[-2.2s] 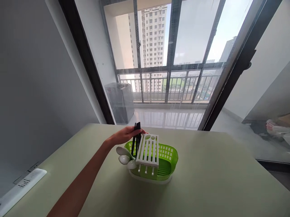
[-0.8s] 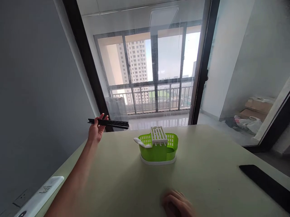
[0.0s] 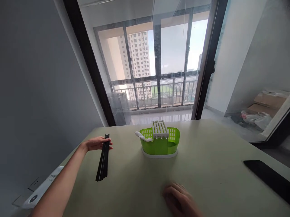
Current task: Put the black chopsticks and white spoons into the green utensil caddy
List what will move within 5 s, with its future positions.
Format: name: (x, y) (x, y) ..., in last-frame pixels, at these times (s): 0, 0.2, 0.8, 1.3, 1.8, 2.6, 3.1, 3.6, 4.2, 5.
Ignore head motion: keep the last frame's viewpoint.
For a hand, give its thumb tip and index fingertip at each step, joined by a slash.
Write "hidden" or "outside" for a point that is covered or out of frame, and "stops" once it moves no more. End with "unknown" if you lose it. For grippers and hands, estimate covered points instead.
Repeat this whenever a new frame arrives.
bunch of black chopsticks: (104, 157) (98, 169) (95, 177) (95, 175) (94, 177) (99, 181) stops
bunch of white spoons: (144, 137) (144, 137) (144, 137) (144, 137) (144, 137) (144, 137) (148, 139) (149, 137) (138, 127) (131, 126)
left hand: (111, 139)/(110, 141) (108, 149)/(106, 151) (110, 158)/(104, 159) (111, 158)/(103, 158) (109, 154)/(101, 153) (153, 144)/(151, 134) (154, 142)/(154, 139) (153, 140)/(152, 137) (136, 116)/(136, 122) (125, 115)/(126, 123)

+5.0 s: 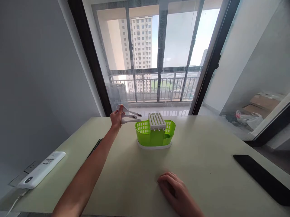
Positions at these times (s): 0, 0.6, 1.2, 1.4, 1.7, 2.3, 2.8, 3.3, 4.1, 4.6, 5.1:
bunch of white spoons: (128, 116) (106, 144) (106, 155) (105, 156) (105, 157) (107, 155) stops
green utensil caddy: (155, 133) (155, 133) (155, 133) (155, 133) (155, 133) (155, 133) (155, 133) (155, 133) (149, 128) (123, 122) (115, 123)
left hand: (122, 105)/(123, 113) (117, 131)/(109, 137) (119, 140)/(112, 145) (119, 141)/(112, 146) (120, 141)/(113, 146) (121, 141)/(115, 143) (121, 141)/(116, 141) (127, 134)/(123, 129) (155, 122)/(157, 117) (124, 117)/(126, 112) (115, 118)/(117, 113)

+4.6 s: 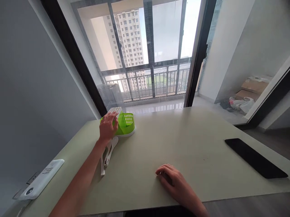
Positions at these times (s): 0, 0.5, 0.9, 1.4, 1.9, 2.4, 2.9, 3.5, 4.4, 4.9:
green utensil caddy: (118, 124) (110, 125) stops
left hand: (117, 118)/(119, 113) (108, 121)/(110, 115) (124, 128)/(125, 122) (148, 127)/(152, 128) (142, 121)/(150, 123) (142, 120)/(148, 124) (138, 120)/(142, 124) (142, 122)/(143, 129) (145, 122)/(147, 128) (146, 123)/(148, 128)
right hand: (160, 175)/(157, 178) (160, 175)/(157, 178) (158, 175)/(157, 179) (148, 133)/(148, 135) (145, 126)/(143, 129) (142, 125)/(140, 130) (144, 124)/(142, 130) (144, 126)/(141, 131) stops

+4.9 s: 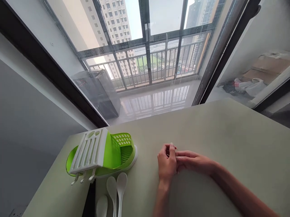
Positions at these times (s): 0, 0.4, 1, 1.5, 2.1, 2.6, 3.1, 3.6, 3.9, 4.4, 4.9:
bunch of white spoons: (113, 199) (113, 199) (113, 199) (113, 199) (113, 199) (113, 199) (113, 199) (118, 193) (117, 193) (126, 188) (128, 185)
left hand: (172, 143)/(176, 150) (173, 143)/(176, 150) (175, 144)/(178, 151) (173, 145)/(180, 151) (175, 156)/(178, 155) outside outside outside outside outside outside
right hand: (176, 157)/(168, 162) (178, 158)/(170, 162) (181, 159)/(173, 165) (178, 158)/(174, 165) (181, 166)/(178, 172) (186, 173)/(181, 173) (186, 181)/(185, 181) (195, 195)/(194, 194) (193, 194)/(193, 193) (192, 195)/(192, 194) (191, 195)/(191, 196)

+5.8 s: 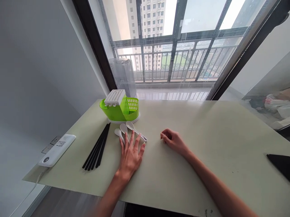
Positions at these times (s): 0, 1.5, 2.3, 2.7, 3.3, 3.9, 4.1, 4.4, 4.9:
bunch of white spoons: (129, 134) (172, 136) (171, 137) (171, 137) (176, 139) (178, 142) stops
left hand: (143, 145)/(142, 134) (188, 162)/(184, 144) (188, 162)/(183, 147) (188, 162)/(185, 147) (187, 165)/(185, 147) (122, 137)/(115, 125) (107, 140)/(98, 130) (104, 141)/(95, 133) (108, 144)/(104, 133)
right hand: (161, 134)/(162, 138) (168, 129)/(174, 120) (165, 132)/(170, 120) (163, 134)/(169, 120) (170, 134)/(168, 122) (171, 133)/(170, 122) stops

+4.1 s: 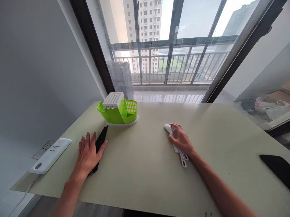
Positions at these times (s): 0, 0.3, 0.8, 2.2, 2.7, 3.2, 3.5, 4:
bunch of black chopsticks: (98, 149) (98, 149) (100, 149) (151, 156) (151, 156) (151, 156) (149, 159) (149, 159)
bunch of white spoons: (177, 144) (177, 144) (177, 144) (177, 144) (178, 146) (180, 151) stops
left hand: (105, 143)/(96, 134) (102, 145)/(92, 137) (106, 148)/(102, 137) (155, 156)/(153, 142) (154, 157)/(153, 142) (155, 157)/(153, 142) (150, 151)/(145, 136) (118, 112)/(110, 101)
right hand: (171, 135)/(169, 125) (171, 135)/(169, 126) (171, 135)/(169, 126) (171, 136)/(168, 126) (170, 136)/(166, 130) (169, 133)/(169, 136) (177, 127)/(174, 129) (176, 127)/(175, 127)

